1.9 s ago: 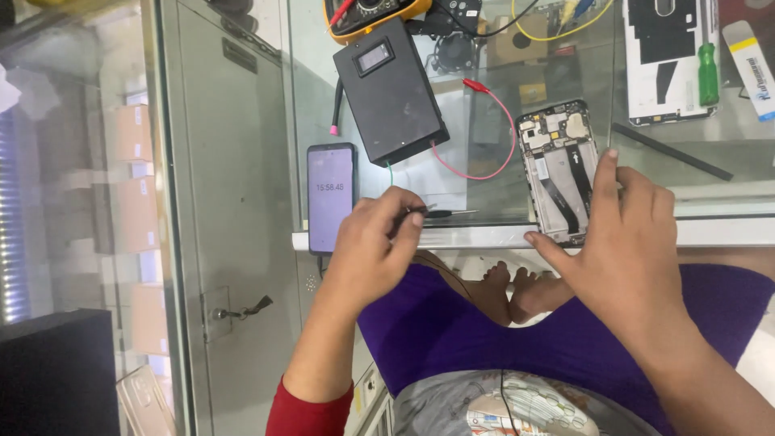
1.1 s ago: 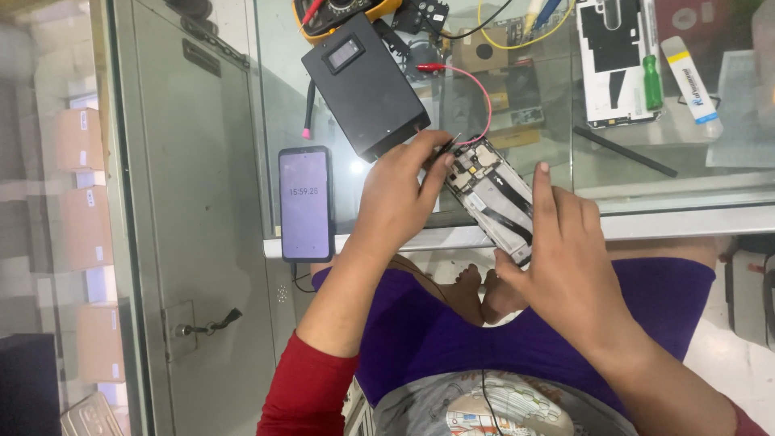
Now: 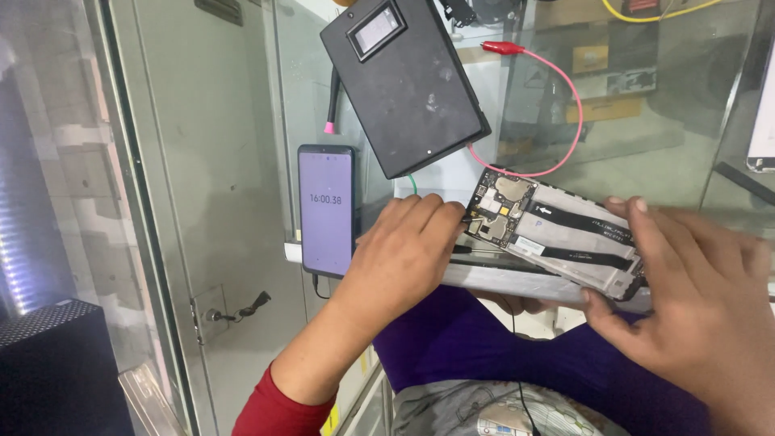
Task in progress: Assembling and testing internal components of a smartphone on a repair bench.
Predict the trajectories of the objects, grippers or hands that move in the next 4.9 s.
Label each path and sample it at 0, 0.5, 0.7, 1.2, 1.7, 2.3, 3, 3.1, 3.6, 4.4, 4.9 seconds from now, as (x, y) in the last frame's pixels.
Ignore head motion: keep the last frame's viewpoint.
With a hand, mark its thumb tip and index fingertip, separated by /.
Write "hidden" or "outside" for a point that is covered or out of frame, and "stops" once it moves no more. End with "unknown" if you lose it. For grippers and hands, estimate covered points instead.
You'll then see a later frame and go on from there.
opened smartphone with exposed circuit board: (555, 234) (559, 234) (556, 234) (539, 229) (554, 233) (551, 233) (555, 229) (556, 228) (567, 237) stops
black alligator clip on green wire: (466, 222) (473, 219) (488, 253) (488, 268) (506, 271) (515, 259) (519, 254) (517, 252) (500, 214) stops
left hand: (454, 224)/(455, 219) (474, 238)/(482, 203) (488, 269)/(486, 241) (495, 280)/(491, 249) (501, 281)/(489, 268) (504, 271)/(492, 261) (498, 257)/(479, 266) (494, 253)/(479, 261) (461, 220)/(457, 226) (474, 220)/(452, 225) (474, 219)/(453, 229)
right hand: (589, 285)/(632, 204) (590, 294)/(626, 205) (569, 268)/(575, 231) (517, 275)/(518, 273) (530, 269)/(533, 272) (528, 257)/(534, 263) (527, 251)/(529, 263) (530, 251)/(527, 251) (560, 296)/(598, 204) stops

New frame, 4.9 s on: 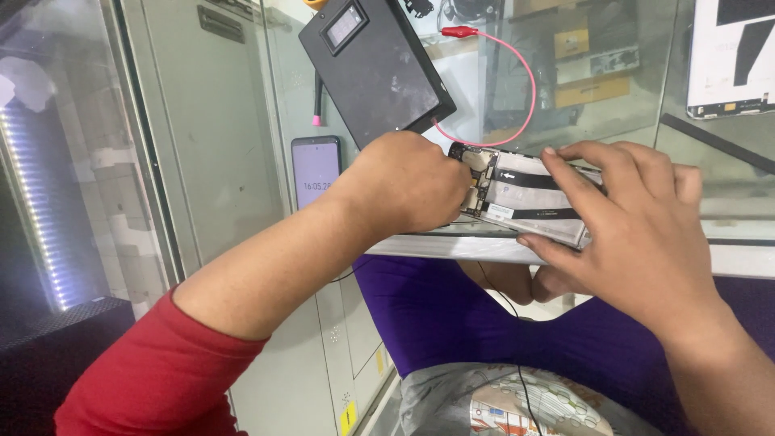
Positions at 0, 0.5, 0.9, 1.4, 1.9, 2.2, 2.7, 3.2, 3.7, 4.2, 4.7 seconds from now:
opened smartphone with exposed circuit board: (528, 195) (525, 194) (524, 194) (525, 195) (527, 194) (529, 195) (524, 188) (525, 185) (522, 180) (525, 189) (524, 187)
black alligator clip on green wire: (472, 180) (460, 197) (460, 197) (461, 199) (464, 195) (459, 193) (459, 189) (458, 184) (461, 193) stops
left hand: (445, 187)/(429, 199) (429, 187)/(420, 191) (431, 186)/(425, 192) (439, 186)/(429, 191) (438, 186)/(433, 192) (455, 205)/(432, 181) (430, 189)/(445, 194) (448, 173)/(442, 188) (416, 257)/(423, 241) (437, 282)/(447, 270) (471, 202)/(456, 186)
right hand: (524, 246)/(551, 158) (526, 245)/(552, 157) (524, 244)/(549, 158) (524, 245)/(549, 158) (525, 244)/(550, 157) (526, 244)/(550, 159) (520, 238)/(556, 151) (520, 238)/(556, 152) (522, 232)/(571, 147) (513, 243)/(581, 170) (518, 247)/(578, 173)

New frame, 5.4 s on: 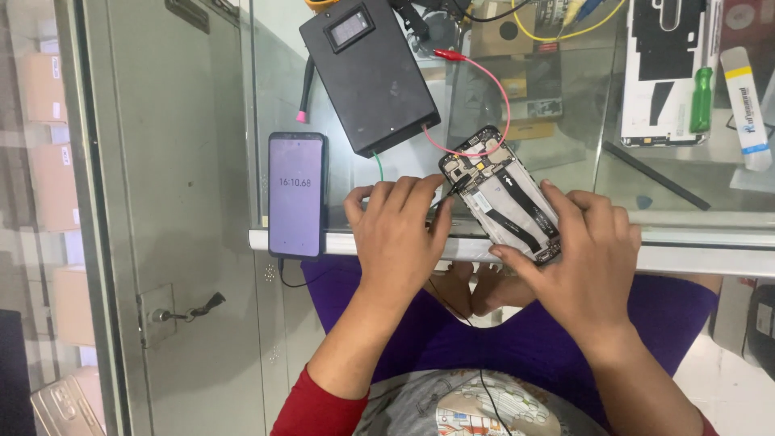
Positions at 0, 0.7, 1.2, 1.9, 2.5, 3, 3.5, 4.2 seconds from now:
opened smartphone with exposed circuit board: (503, 196) (503, 202) (503, 202) (516, 202) (532, 198) (529, 197) (534, 191) (534, 192)
black alligator clip on green wire: (458, 187) (455, 176) (456, 185) (468, 202) (468, 202) (443, 208) (417, 214) (461, 203)
left hand: (447, 197)/(440, 183) (450, 180)/(448, 171) (462, 187)/(448, 176) (427, 250)/(429, 234) (398, 291)/(407, 281) (470, 220)/(463, 192) (420, 224)/(421, 202) (446, 211)/(455, 202)
right hand: (495, 251)/(546, 187) (497, 257)/(549, 195) (497, 255)/(551, 197) (531, 256)/(574, 185) (559, 229)/(588, 167) (523, 119)/(519, 81) (557, 225)/(568, 189) (539, 220)/(552, 192)

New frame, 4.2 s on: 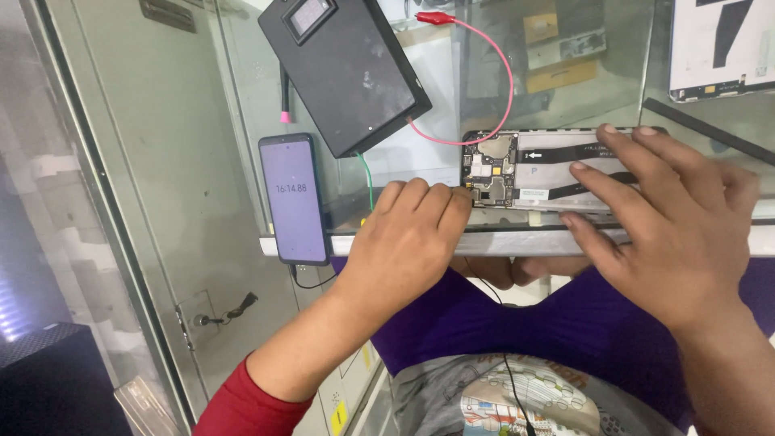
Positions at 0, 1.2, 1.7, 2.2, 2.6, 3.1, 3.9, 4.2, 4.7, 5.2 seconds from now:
black alligator clip on green wire: (466, 194) (440, 205) (453, 195) (466, 196) (472, 186) hidden hidden hidden (464, 219) (464, 219)
left hand: (447, 208)/(458, 197) (432, 210)/(418, 220) (428, 193)/(426, 209) (442, 194)/(436, 208) (456, 188)/(444, 202) (454, 178)/(449, 194) (463, 182)/(457, 192) (478, 180)/(470, 185) (448, 333)/(452, 327) (452, 327)/(454, 322)
right hand: (565, 204)/(580, 168) (569, 205)/(587, 170) (573, 199)/(589, 167) (574, 197)/(590, 164) (572, 199)/(589, 166) (574, 200)/(588, 168) (571, 199)/(586, 170) (570, 197)/(591, 166) (584, 204)/(604, 154) (471, 41)/(478, 22)

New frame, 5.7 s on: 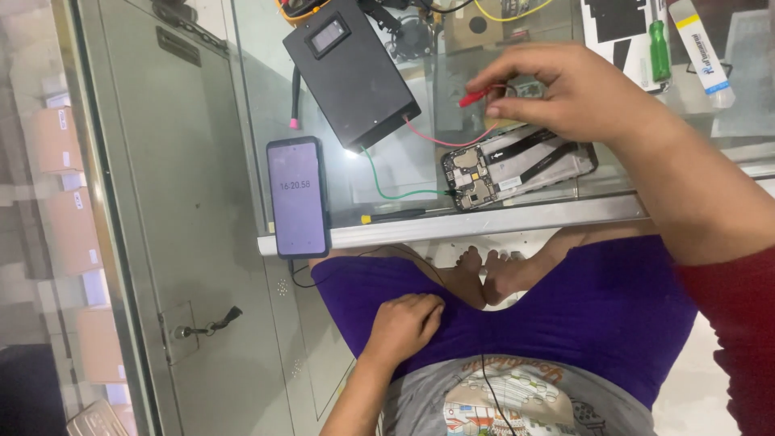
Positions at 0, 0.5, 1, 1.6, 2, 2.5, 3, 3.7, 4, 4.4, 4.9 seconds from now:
red alligator clip on pink wire: (472, 98) (493, 140) (491, 124) (479, 104) (477, 81) (470, 83) (464, 96) (471, 101) (469, 102) hidden hidden
black screwdriver with yellow cap: (402, 214) (402, 214) (402, 214) (396, 203) (417, 139) (422, 129) (443, 119) (456, 97) (472, 91) (491, 83) (516, 72)
left hand: (439, 309)/(440, 307) (379, 213)/(388, 207) (372, 222)/(375, 202) (384, 217)/(382, 196) (416, 155)/(398, 170) (420, 146)/(402, 171) (422, 144)/(423, 159) (417, 118)/(432, 109) (429, 118)/(440, 115) (451, 96)/(467, 87) (486, 82)/(515, 27)
right hand: (488, 107)/(473, 90) (513, 136)/(495, 133) (507, 124)/(497, 119) (495, 109)/(479, 97) (492, 97)/(470, 68) (497, 99)/(481, 77) (497, 102)/(476, 86) (492, 100)/(486, 96) (490, 100)/(486, 97) (485, 107)/(489, 94) (497, 87)/(491, 70)

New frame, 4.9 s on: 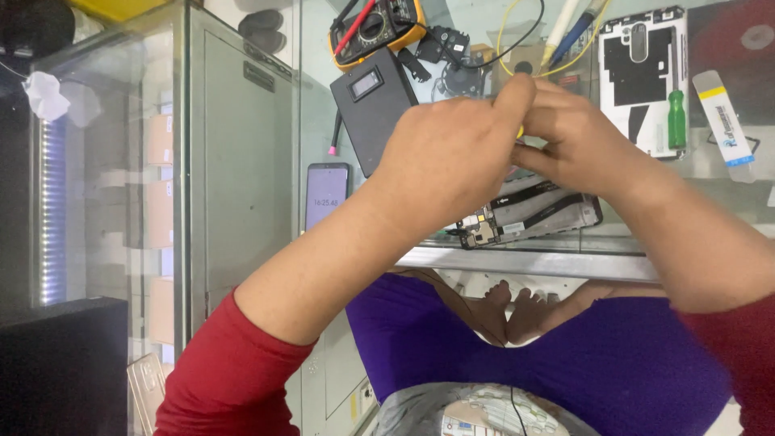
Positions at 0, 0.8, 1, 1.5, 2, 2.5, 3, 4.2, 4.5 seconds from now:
black screwdriver with yellow cap: (518, 134) (524, 112) (520, 116) (513, 118) (502, 118) (495, 119) (498, 124) (504, 119) (507, 123)
left hand: (480, 144)/(507, 102) (394, 245)/(403, 237) (437, 177)/(448, 156) (489, 136)/(492, 121) (481, 132)/(490, 123) (476, 132)/(478, 127) (481, 135)/(480, 132) (323, 88)/(331, 72) (363, 67)/(351, 62)
right hand: (500, 145)/(496, 130) (517, 119)/(519, 108) (514, 126)/(516, 112) (500, 132)/(510, 114) (495, 148)/(493, 144) (500, 151)/(503, 146) (498, 153)/(502, 143) (508, 115)/(500, 99) (513, 121)/(507, 110)

